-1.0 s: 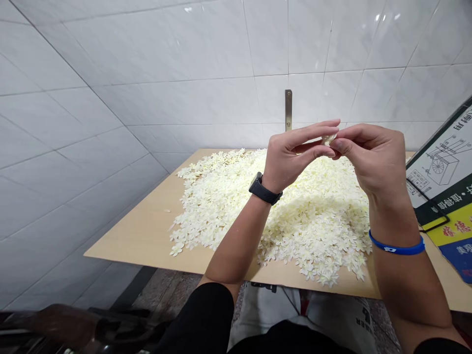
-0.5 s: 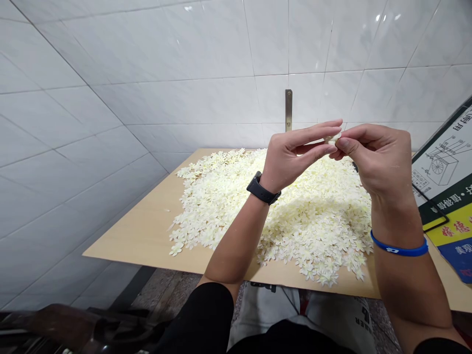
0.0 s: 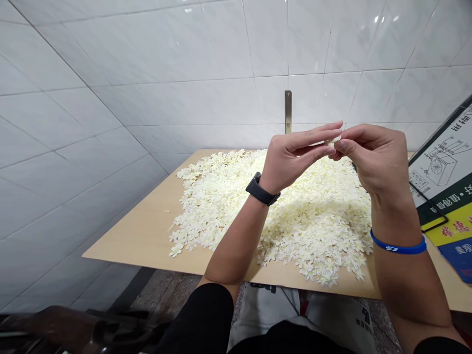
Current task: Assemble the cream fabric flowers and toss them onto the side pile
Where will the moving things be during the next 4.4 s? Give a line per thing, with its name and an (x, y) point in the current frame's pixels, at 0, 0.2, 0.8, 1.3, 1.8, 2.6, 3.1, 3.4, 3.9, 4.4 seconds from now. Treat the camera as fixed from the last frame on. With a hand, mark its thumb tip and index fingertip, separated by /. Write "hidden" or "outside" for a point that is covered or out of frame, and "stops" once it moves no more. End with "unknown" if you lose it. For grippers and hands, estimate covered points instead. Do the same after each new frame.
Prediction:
small cream fabric flower: (333, 142) (335, 142) (338, 141) (335, 139) (332, 137) (321, 138) (331, 137) (336, 139) stops
left hand: (335, 153)/(347, 136) (335, 154)/(349, 136) (339, 151)/(350, 137) (335, 147)/(346, 131) (330, 141)/(341, 128) (317, 133)/(326, 118) (328, 147)/(340, 132) (330, 148)/(345, 132) (335, 150)/(348, 133) (330, 143)/(346, 128)
right hand: (331, 142)/(334, 146) (333, 142)/(335, 148) (333, 139)/(335, 148) (338, 135)/(335, 144) (335, 137)/(334, 146) (330, 146)/(331, 155) (332, 141)/(334, 141) (334, 140)/(336, 143) (337, 139)/(339, 144) (341, 135)/(338, 143)

